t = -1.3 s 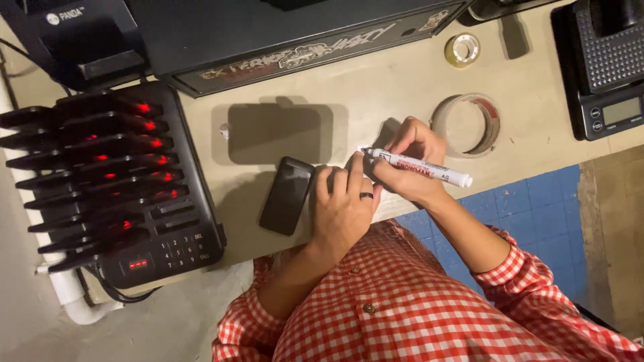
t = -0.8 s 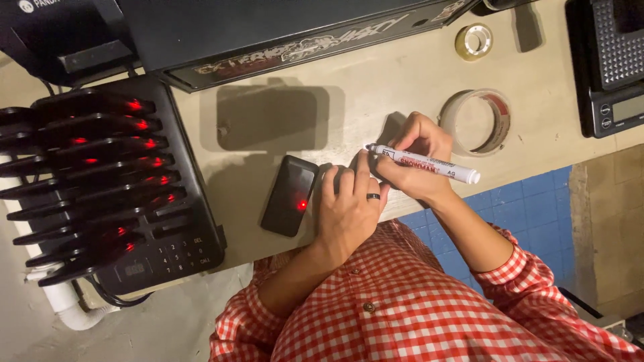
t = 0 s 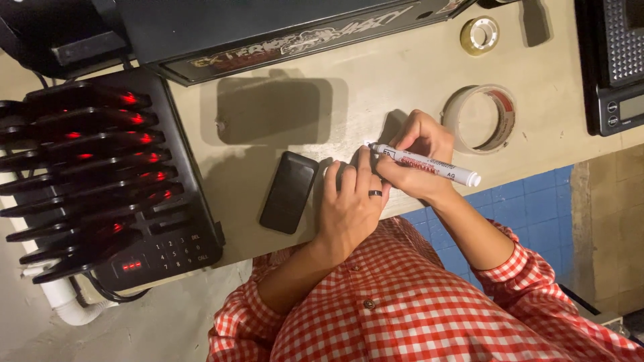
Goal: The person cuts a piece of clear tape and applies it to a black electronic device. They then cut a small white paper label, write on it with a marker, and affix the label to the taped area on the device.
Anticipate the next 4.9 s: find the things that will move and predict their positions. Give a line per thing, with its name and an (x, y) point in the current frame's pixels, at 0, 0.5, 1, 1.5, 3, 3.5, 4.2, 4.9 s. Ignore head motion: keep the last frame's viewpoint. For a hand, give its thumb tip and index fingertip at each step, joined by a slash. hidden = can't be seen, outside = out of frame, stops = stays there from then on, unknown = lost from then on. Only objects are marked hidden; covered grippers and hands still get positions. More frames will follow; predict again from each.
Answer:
white Snowman marker: (425, 165) (449, 162) (497, 177) (516, 234) outside outside stops
black pager device: (289, 192) (289, 192) (289, 192) (289, 192) (289, 192) (289, 195) (330, 184) (328, 189)
small white paper label: (367, 144) (367, 144) (367, 144) (367, 144) (367, 144) (367, 144) (339, 184) (331, 186)
black marker cap: hidden hidden hidden (373, 206) hidden (144, 24) stops
left hand: (391, 181)/(369, 178) (392, 178)/(368, 179) (363, 161)/(362, 162) (419, 225)/(390, 171) outside (310, 238)/(270, 187) (356, 230)/(315, 196) (324, 189)/(313, 175)
right hand: (383, 151)/(402, 150) (402, 152)/(425, 146) (445, 139)/(461, 143) (513, 223)/(460, 214) (440, 167)/(436, 155) (384, 222)/(382, 173) (345, 199)/(349, 197) (338, 198)/(340, 201)

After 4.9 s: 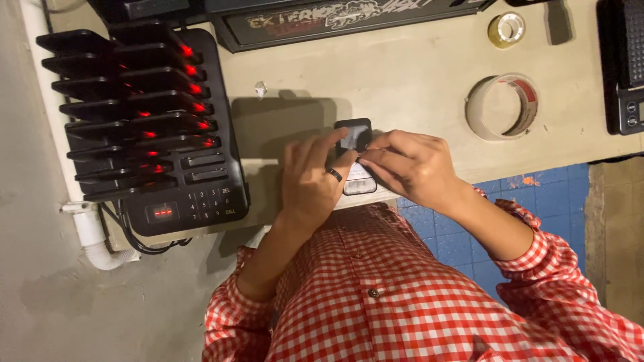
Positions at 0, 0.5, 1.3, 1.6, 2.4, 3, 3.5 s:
black pager device: (355, 156) (356, 155) (355, 154) (356, 160) (357, 157) (366, 156) (363, 130)
large roll of tape: (501, 107) (501, 107) (501, 107) (501, 107) (501, 107) (501, 107) (458, 131)
left hand: (352, 153)/(345, 135) (353, 169)/(346, 148) (354, 177)/(353, 158) (353, 181)/(353, 160) (357, 182)/(349, 146) (359, 178)/(350, 141) (433, 176)/(426, 130)
right hand: (368, 155)/(369, 160) (369, 155)/(369, 156) (363, 161)/(367, 161) (377, 176)/(373, 167) (371, 182)/(359, 164) (379, 176)/(389, 133) (471, 163)/(474, 152)

